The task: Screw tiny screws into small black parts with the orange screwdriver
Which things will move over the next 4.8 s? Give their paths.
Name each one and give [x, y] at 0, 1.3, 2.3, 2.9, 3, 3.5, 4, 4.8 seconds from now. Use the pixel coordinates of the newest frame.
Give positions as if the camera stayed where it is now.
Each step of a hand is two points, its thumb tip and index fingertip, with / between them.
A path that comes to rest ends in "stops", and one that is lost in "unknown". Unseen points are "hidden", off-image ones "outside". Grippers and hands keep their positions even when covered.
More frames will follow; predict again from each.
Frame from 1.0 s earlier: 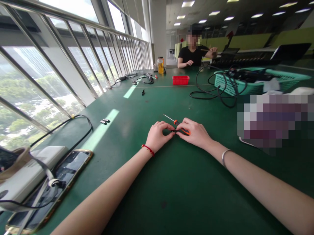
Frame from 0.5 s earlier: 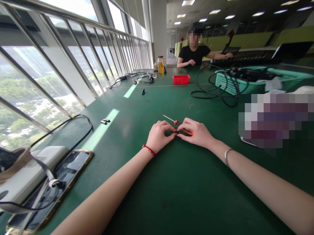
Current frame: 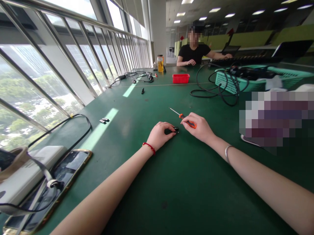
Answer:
orange and black screwdriver: [184, 118] [184, 120] [185, 118] [191, 117] [191, 116] [195, 116] [194, 115] [192, 113]
small black plastic part: [175, 130] [120, 125] [120, 125] [173, 130] stops
left hand: [175, 134]/[176, 134] [120, 126]/[117, 126] [121, 126]/[118, 127] [173, 133]/[173, 132] stops
right hand: [184, 124]/[183, 126] [185, 125]/[182, 127] [184, 127]/[181, 122] [188, 120]/[190, 115] [189, 118]/[193, 115] [193, 111]/[201, 112] [192, 111]/[199, 112] [191, 102]/[194, 107]

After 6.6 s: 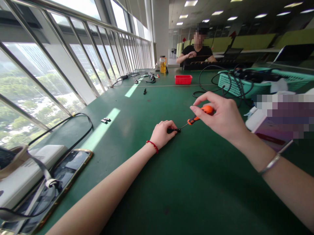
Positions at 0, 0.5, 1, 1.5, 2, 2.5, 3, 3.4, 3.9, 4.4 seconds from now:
right hand: [192, 110]/[196, 106] [192, 110]/[195, 107] [194, 110]/[195, 103] [193, 109]/[195, 105] [189, 111]/[195, 105] [189, 112]/[195, 107] [189, 113]/[194, 108] [188, 115]/[193, 110] [188, 117]/[191, 110] [188, 118]/[190, 109]

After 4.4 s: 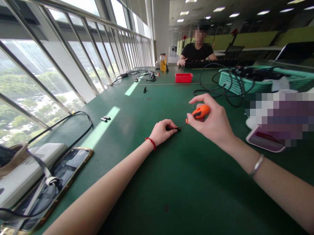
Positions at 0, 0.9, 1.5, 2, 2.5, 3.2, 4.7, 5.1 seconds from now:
orange and black screwdriver: [194, 117] [192, 115] [195, 116] [198, 119] [184, 122] stops
right hand: [188, 116]/[191, 107] [187, 116]/[192, 103] [186, 116]/[192, 105] [190, 114]/[194, 120] [181, 129]/[181, 127] [181, 129]/[181, 129] [181, 129]/[182, 129] [185, 130]/[183, 129]

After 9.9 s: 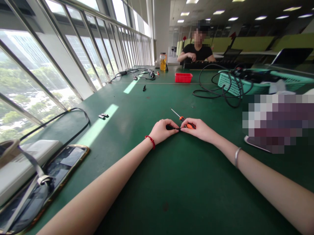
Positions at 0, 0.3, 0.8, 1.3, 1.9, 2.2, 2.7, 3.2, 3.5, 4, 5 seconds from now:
orange and black screwdriver: [184, 121] [183, 120] [184, 120] [184, 121] [184, 120] [183, 120] [183, 121] [184, 120] [185, 120] [185, 117] [190, 114]
right hand: [181, 130]/[182, 130] [181, 129]/[182, 130] [181, 130]/[183, 130] [182, 130]/[183, 130] [181, 130]/[181, 129] [181, 130]/[181, 129] [181, 131]/[180, 128] [182, 130]/[180, 128] [181, 129]/[179, 126] [183, 128]/[181, 126] [189, 120]/[186, 122]

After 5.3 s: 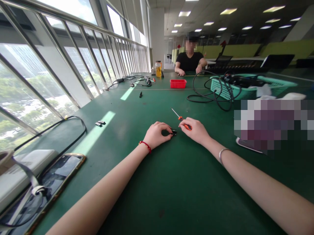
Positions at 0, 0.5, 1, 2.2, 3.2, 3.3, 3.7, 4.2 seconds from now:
orange and black screwdriver: [183, 120] [178, 124] [177, 125] [184, 121] [183, 123] [183, 123] [183, 123] [186, 120]
small black plastic part: [173, 133] [174, 133] [174, 134] [114, 126] [115, 127] [115, 127] [115, 127] [150, 126]
left hand: [171, 136]/[172, 135] [172, 134]/[172, 134] [172, 136]/[173, 135] [115, 127]/[114, 128] [113, 126]/[113, 128] [113, 126]/[113, 128] [114, 127]/[112, 127] [144, 126]/[145, 126]
right hand: [182, 126]/[180, 129] [178, 135]/[176, 133] [178, 135]/[176, 134] [184, 127]/[181, 130] [183, 128]/[180, 131] [183, 128]/[180, 131] [183, 128]/[180, 131] [183, 129]/[181, 123]

